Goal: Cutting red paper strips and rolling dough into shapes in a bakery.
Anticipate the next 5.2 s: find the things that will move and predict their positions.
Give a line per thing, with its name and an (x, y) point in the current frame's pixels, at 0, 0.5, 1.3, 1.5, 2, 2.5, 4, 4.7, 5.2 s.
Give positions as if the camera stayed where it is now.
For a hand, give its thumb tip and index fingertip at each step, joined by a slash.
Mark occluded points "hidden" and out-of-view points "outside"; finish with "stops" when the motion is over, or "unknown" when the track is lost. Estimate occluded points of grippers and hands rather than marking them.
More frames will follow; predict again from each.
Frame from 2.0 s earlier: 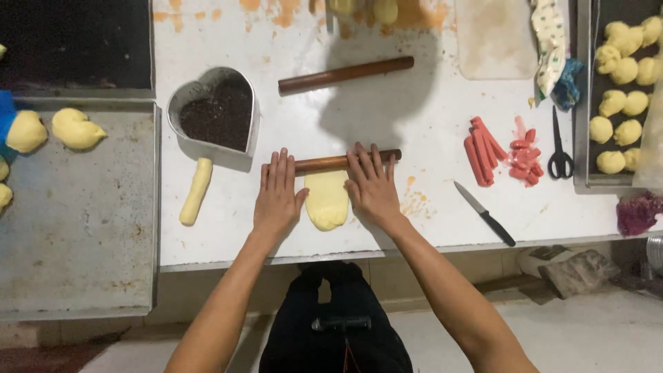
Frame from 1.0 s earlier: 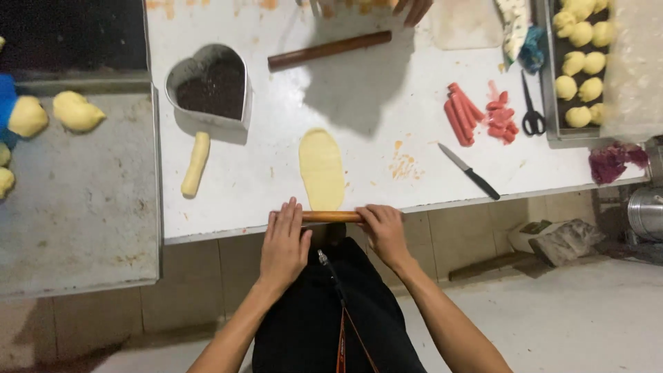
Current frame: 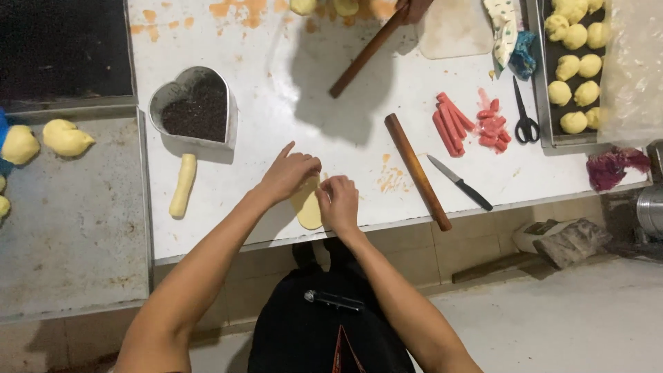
yellow dough piece: (309, 202) (306, 231) (290, 184) (295, 204) (294, 201) (296, 204) (293, 193) stops
left hand: (313, 179)/(317, 175) (295, 221)/(301, 216) (269, 204)/(267, 204) (281, 240)/(274, 222) (298, 243)/(295, 225) (296, 252)/(297, 237) (277, 217)/(274, 190) (288, 239)/(276, 205) (295, 225)/(296, 212)
right hand: (316, 192)/(324, 186) (320, 227)/(320, 227) (319, 202)/(319, 198) (318, 241)/(316, 221) (303, 242)/(303, 217) (312, 249)/(305, 224) (309, 213)/(309, 184) (418, 155)/(421, 144) (353, 208)/(348, 199)

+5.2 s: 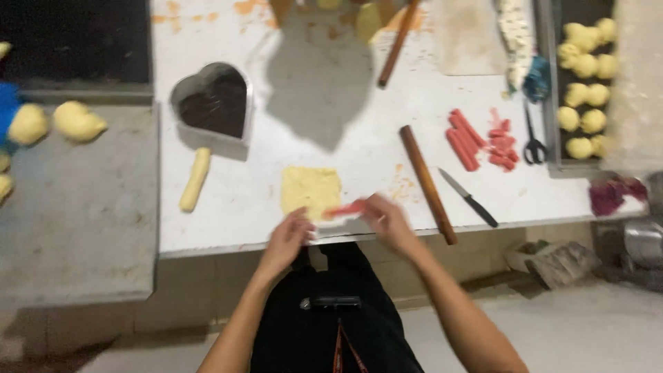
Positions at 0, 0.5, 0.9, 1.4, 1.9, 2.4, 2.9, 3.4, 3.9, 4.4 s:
yellow dough piece: (311, 193) (310, 201) (312, 198) (316, 198) (311, 191) (304, 192) (303, 206) (306, 215) (297, 229) (310, 252)
red sausage stick: (345, 209) (311, 177) (312, 177) (314, 179) hidden hidden hidden hidden hidden hidden
left hand: (306, 223)/(307, 211) (298, 177)/(297, 166) (302, 184)/(299, 176) (301, 185)/(306, 173) (312, 210)/(307, 191) (309, 210)/(306, 197) (305, 221)/(302, 203) (306, 243)/(301, 222) (302, 249)/(299, 224) (309, 259)/(310, 247)
right hand: (365, 211)/(361, 202) (326, 176)/(326, 167) (322, 183)/(323, 174) (322, 185)/(318, 176) (317, 209)/(313, 191) (315, 209)/(311, 196) (312, 216)/(310, 203) (303, 239)/(300, 224) (299, 252)/(298, 224) (354, 216)/(351, 209)

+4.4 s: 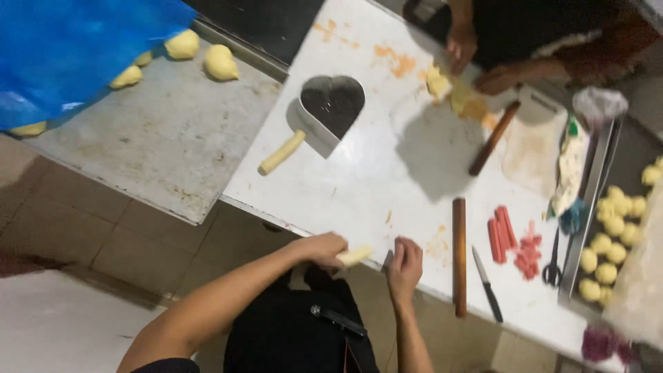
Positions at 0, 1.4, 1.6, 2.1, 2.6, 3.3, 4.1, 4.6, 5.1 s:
wooden rolling pin: (459, 257) (459, 257) (459, 257) (459, 257) (459, 257) (377, 209) (388, 183) (374, 213) (363, 233)
yellow dough piece: (347, 257) (229, 133) stops
yellow dough piece: (220, 62) (372, 225) (370, 221) (376, 216) (376, 216) (383, 206) (382, 200) (383, 198) (376, 208)
left hand: (344, 262)/(346, 253) (371, 226)/(367, 203) (364, 217)/(362, 204) (378, 211)/(371, 197) (381, 249)/(386, 220) (373, 193)/(375, 173) (374, 182)/(378, 158) (378, 183)/(376, 159) (345, 221)/(348, 204)
right hand: (401, 244)/(399, 238) (402, 241)/(403, 236) (396, 235)/(389, 230) (405, 223)/(410, 217) (441, 258)/(464, 255) (400, 212)/(406, 197) (401, 202)/(410, 183) (393, 203)/(404, 188) (378, 248)/(385, 236)

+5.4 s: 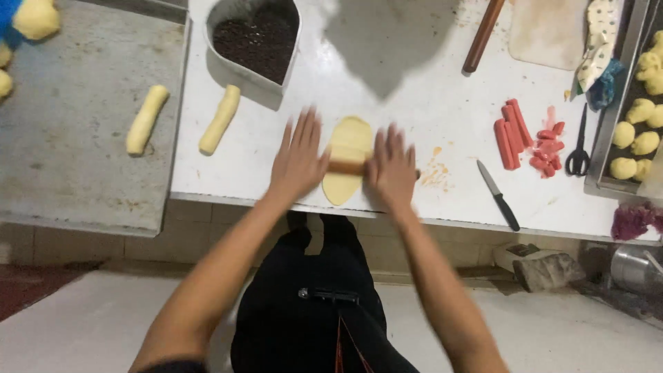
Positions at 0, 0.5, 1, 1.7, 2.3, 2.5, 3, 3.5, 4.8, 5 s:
wooden rolling pin: (348, 168) (367, 129) (397, 121) (436, 140) stops
yellow dough piece: (346, 161) (352, 155) (351, 152) (359, 161) (354, 172) (366, 162) (355, 205) (343, 149) stops
left hand: (332, 150)/(319, 120) (359, 99)/(348, 69) (313, 130)/(312, 114) (351, 150)/(344, 149) (344, 184)/(338, 182) (361, 189)/(360, 187) (321, 192)/(331, 184) (307, 167)/(307, 165) (314, 208)/(320, 192) (321, 211)/(327, 192)
right hand: (369, 160)/(379, 131) (392, 113)/(401, 91) (409, 148)/(419, 128) (348, 137)/(345, 135) (358, 144)/(355, 144) (379, 165)/(375, 162) (387, 217)/(386, 207) (365, 179)/(368, 170) (333, 216)/(333, 196) (332, 219)/(328, 201)

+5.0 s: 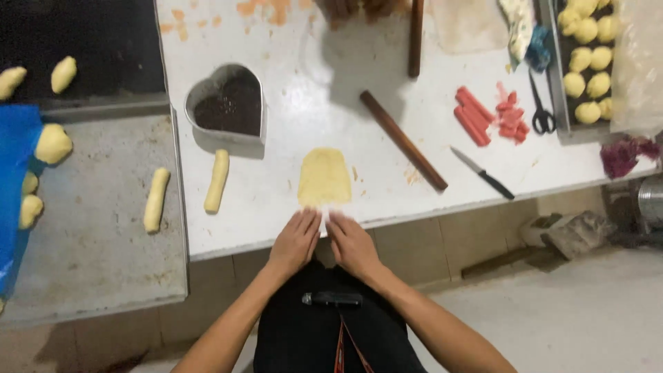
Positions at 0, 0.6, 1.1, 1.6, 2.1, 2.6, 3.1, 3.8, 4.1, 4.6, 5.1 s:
red sausage stick: hidden hidden hidden (466, 123) (384, 162) (324, 151) (325, 158) hidden hidden hidden hidden
left hand: (322, 233)/(322, 215) (300, 155)/(294, 147) (325, 180)/(313, 150) (301, 182)/(285, 157) (311, 191)/(316, 184) (316, 154)/(316, 149) (316, 161)/(317, 155) (319, 178)/(323, 159) (322, 184)/(317, 167) (327, 202)/(322, 184) (329, 198)/(322, 184)
right hand: (334, 237)/(326, 222) (349, 153)/(354, 148) (331, 176)/(338, 144) (460, 139)/(467, 130) (391, 178)/(386, 166) (334, 155)/(332, 148) (331, 159)/(333, 157) (332, 171)/(328, 157) (329, 180)/(329, 169) (326, 195)/(321, 179) (325, 198)/(320, 185)

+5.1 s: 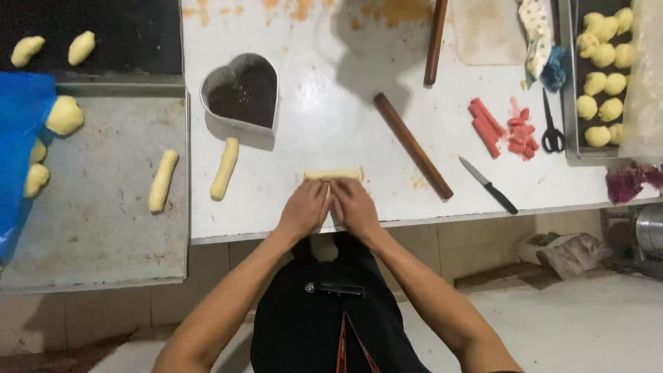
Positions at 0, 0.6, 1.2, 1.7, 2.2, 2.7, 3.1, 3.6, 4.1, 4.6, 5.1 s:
wooden rolling pin: (413, 146) (413, 146) (413, 146) (413, 146) (413, 146) (413, 146) (413, 146) (413, 146) (366, 173) (348, 144) (347, 134)
yellow dough piece: (333, 175) (331, 184) (327, 205) (338, 224) (135, 185) stops
yellow dough piece: (64, 115) (64, 115) (64, 115) (64, 115) (64, 115) (103, 132) (323, 195) (339, 179) (341, 179) (342, 162) (342, 157)
left hand: (335, 198)/(330, 183) (330, 212)/(327, 192) (331, 222)/(326, 195) (336, 233)/(336, 217) (122, 165)/(108, 166) (99, 128)/(109, 135) (326, 214)/(318, 166) (337, 192)/(318, 163) (336, 185)/(342, 148) (332, 114)/(320, 90) (334, 123)/(317, 104)
right hand: (332, 197)/(328, 184) (331, 204)/(329, 190) (332, 221)/(335, 194) (379, 208)/(376, 197) (367, 205)/(364, 198) (367, 204)/(365, 201) (368, 198)/(368, 188) (370, 170)/(377, 156) (383, 183)/(380, 173) (362, 119)/(364, 101) (355, 132)/(358, 109)

